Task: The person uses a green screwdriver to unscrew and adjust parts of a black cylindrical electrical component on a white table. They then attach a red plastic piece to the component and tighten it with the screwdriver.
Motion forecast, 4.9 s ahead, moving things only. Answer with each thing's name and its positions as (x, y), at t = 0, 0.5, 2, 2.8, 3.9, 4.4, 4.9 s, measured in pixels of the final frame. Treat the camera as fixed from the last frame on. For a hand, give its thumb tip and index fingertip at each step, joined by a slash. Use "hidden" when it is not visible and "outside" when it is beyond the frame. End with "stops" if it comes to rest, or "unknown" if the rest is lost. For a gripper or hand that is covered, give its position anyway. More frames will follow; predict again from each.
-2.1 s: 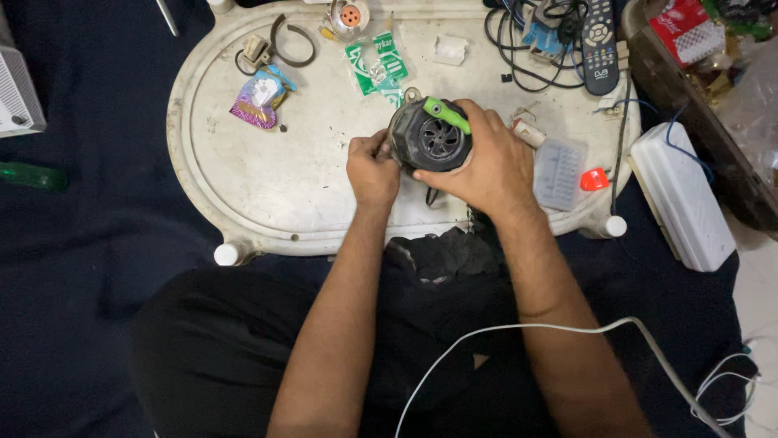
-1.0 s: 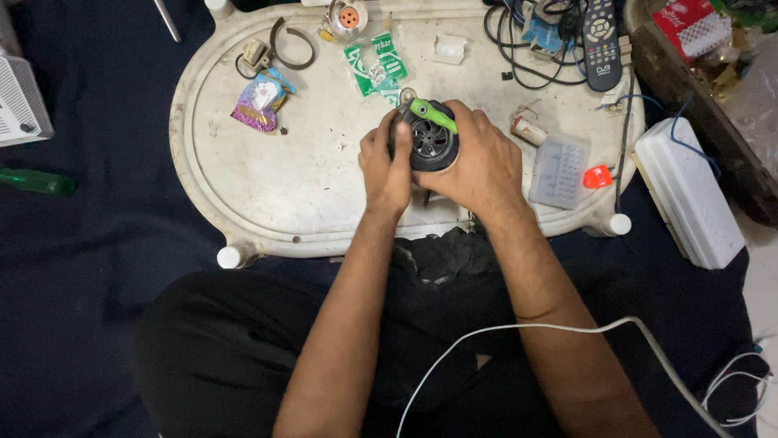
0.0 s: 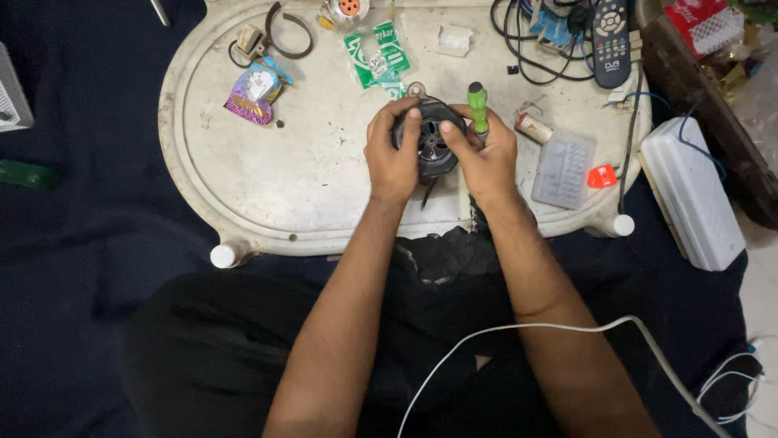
green screwdriver: (479, 120) (482, 117) (518, 100) (521, 104) (506, 115) (503, 113) (505, 119)
left hand: (415, 115)/(414, 104) (414, 111)/(413, 98) (457, 148)/(451, 136) (425, 149)/(421, 140) (433, 141)/(429, 135) (435, 141)/(430, 135) (439, 142)/(435, 134)
right hand: (444, 127)/(452, 112) (443, 120)/(453, 109) (543, 88)/(506, 101) (515, 100)/(494, 90) (492, 109)/(497, 101) (482, 113)/(494, 100) (457, 132)/(465, 117)

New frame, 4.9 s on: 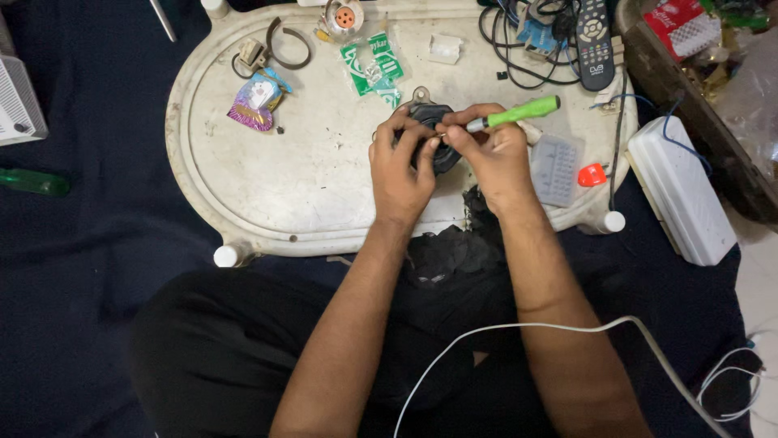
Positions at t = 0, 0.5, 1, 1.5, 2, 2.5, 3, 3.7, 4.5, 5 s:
green screwdriver: (496, 119) (507, 119) (497, 132) (496, 132) (490, 134) (468, 150) (481, 152) (504, 141) (514, 104) (490, 110)
left hand: (433, 142)/(429, 135) (443, 151)/(442, 133) (455, 170)/(437, 135) (459, 171)/(442, 122) (461, 173)/(445, 124) (453, 170)/(444, 123) (452, 169)/(441, 123) (461, 166)/(435, 121) (468, 177)/(437, 106) (462, 170)/(421, 97)
right hand: (451, 133)/(458, 118) (456, 134)/(468, 117) (451, 140)/(464, 126) (455, 132)/(461, 126) (456, 131)/(462, 126) (451, 139)/(448, 133) (449, 135)/(455, 127) (459, 128)/(470, 116) (488, 101)/(478, 101) (459, 118)/(464, 106)

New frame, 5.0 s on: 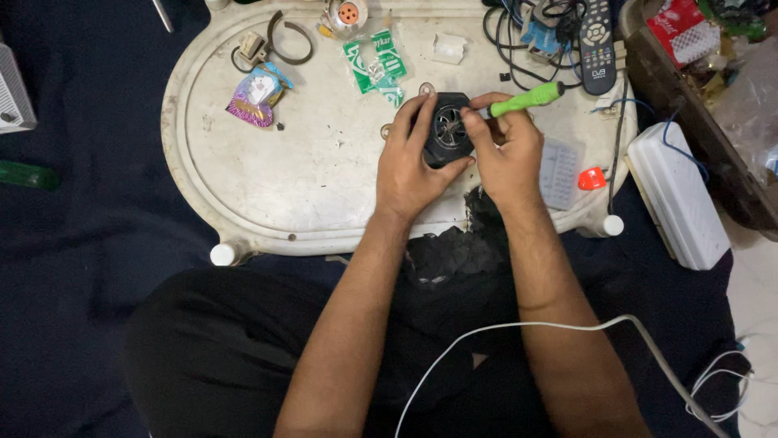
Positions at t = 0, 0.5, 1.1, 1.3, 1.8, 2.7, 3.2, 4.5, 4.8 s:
green screwdriver: (501, 108) (502, 106) (499, 110) (506, 107) (512, 107) (514, 105) (505, 109) (501, 126) (504, 128)
left hand: (470, 169)/(432, 93) (470, 167)/(432, 92) (471, 163)/(441, 114) (470, 162)/(441, 115) (468, 157)/(435, 114) (471, 163)/(443, 116) stops
right hand: (469, 115)/(474, 104) (473, 112)/(479, 102) (471, 116)/(477, 107) (476, 111)/(483, 101) (482, 109)/(489, 97) (483, 107)/(490, 98) (474, 113)/(483, 101) (457, 130)/(477, 115) (457, 125)/(484, 113)

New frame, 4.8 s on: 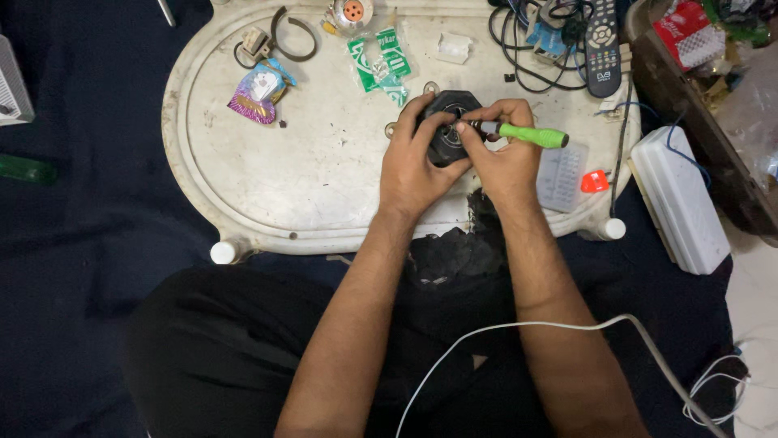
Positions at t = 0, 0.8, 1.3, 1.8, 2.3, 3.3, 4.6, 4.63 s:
green screwdriver: (508, 130) (515, 98) (510, 97) (518, 113) (506, 128) (505, 129) (493, 153) (493, 153)
right hand: (461, 126)/(488, 115) (468, 123)/(492, 98) (466, 121)/(493, 97) (465, 119)/(491, 103) (462, 119)/(478, 113) (467, 119)/(474, 112) stops

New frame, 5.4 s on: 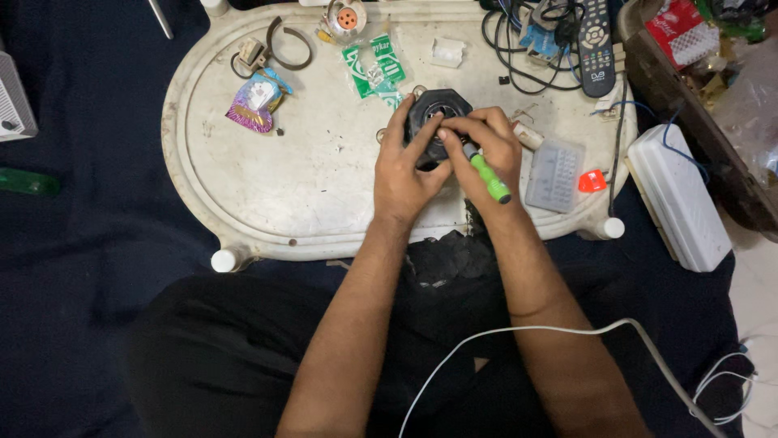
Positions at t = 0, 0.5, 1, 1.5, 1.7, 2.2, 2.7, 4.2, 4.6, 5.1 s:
green screwdriver: (479, 162) (483, 163) (481, 158) (461, 158) (455, 158) (452, 155) (449, 155) (499, 128) (495, 128) (495, 122)
left hand: (452, 156)/(440, 113) (452, 156)/(427, 124) (458, 158)/(428, 119) (461, 156)/(433, 122) (450, 162)/(430, 120) (458, 165)/(445, 127) (451, 159)/(445, 118) (465, 162)/(442, 119) stops
right hand: (444, 134)/(451, 120) (444, 143)/(444, 128) (454, 129)/(453, 118) (452, 127)/(454, 115) (455, 129)/(457, 119) (465, 136)/(462, 127) (453, 132)/(455, 120) (469, 121)/(482, 116) (468, 128)/(476, 120) (464, 125)/(475, 115)

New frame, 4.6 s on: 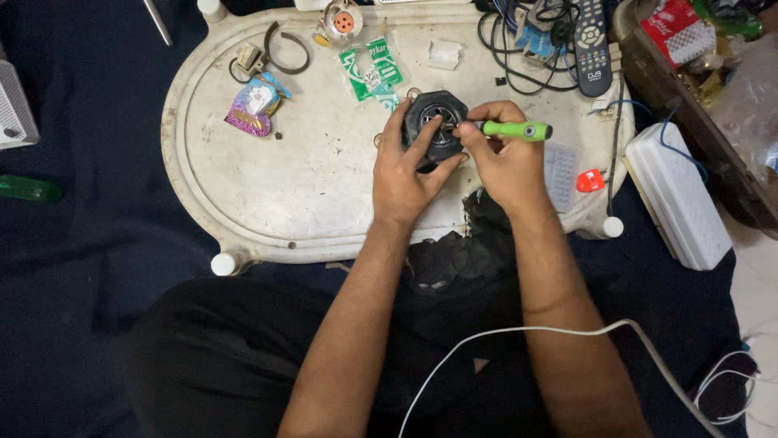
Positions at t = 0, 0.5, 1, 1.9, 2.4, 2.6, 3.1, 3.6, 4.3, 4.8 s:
green screwdriver: (491, 128) (492, 122) (494, 118) (499, 103) (478, 102) (474, 107) (476, 114) (475, 113) (461, 117) (452, 120)
left hand: (460, 161)/(438, 117) (463, 163)/(439, 116) (464, 164)/(442, 121) (462, 161)/(441, 119) (464, 161)/(442, 120) (464, 163)/(441, 119) (467, 168)/(445, 119) (465, 165)/(439, 121) (460, 155)/(427, 119) (455, 148)/(418, 116)
right hand: (464, 128)/(472, 120) (460, 125)/(471, 115) (464, 117)/(475, 112) (484, 98)/(473, 81) (500, 92)/(514, 59) (490, 92)/(506, 66) (481, 92)/(508, 83) (487, 101)/(510, 83) (463, 108)/(498, 95) (465, 129)/(491, 117)

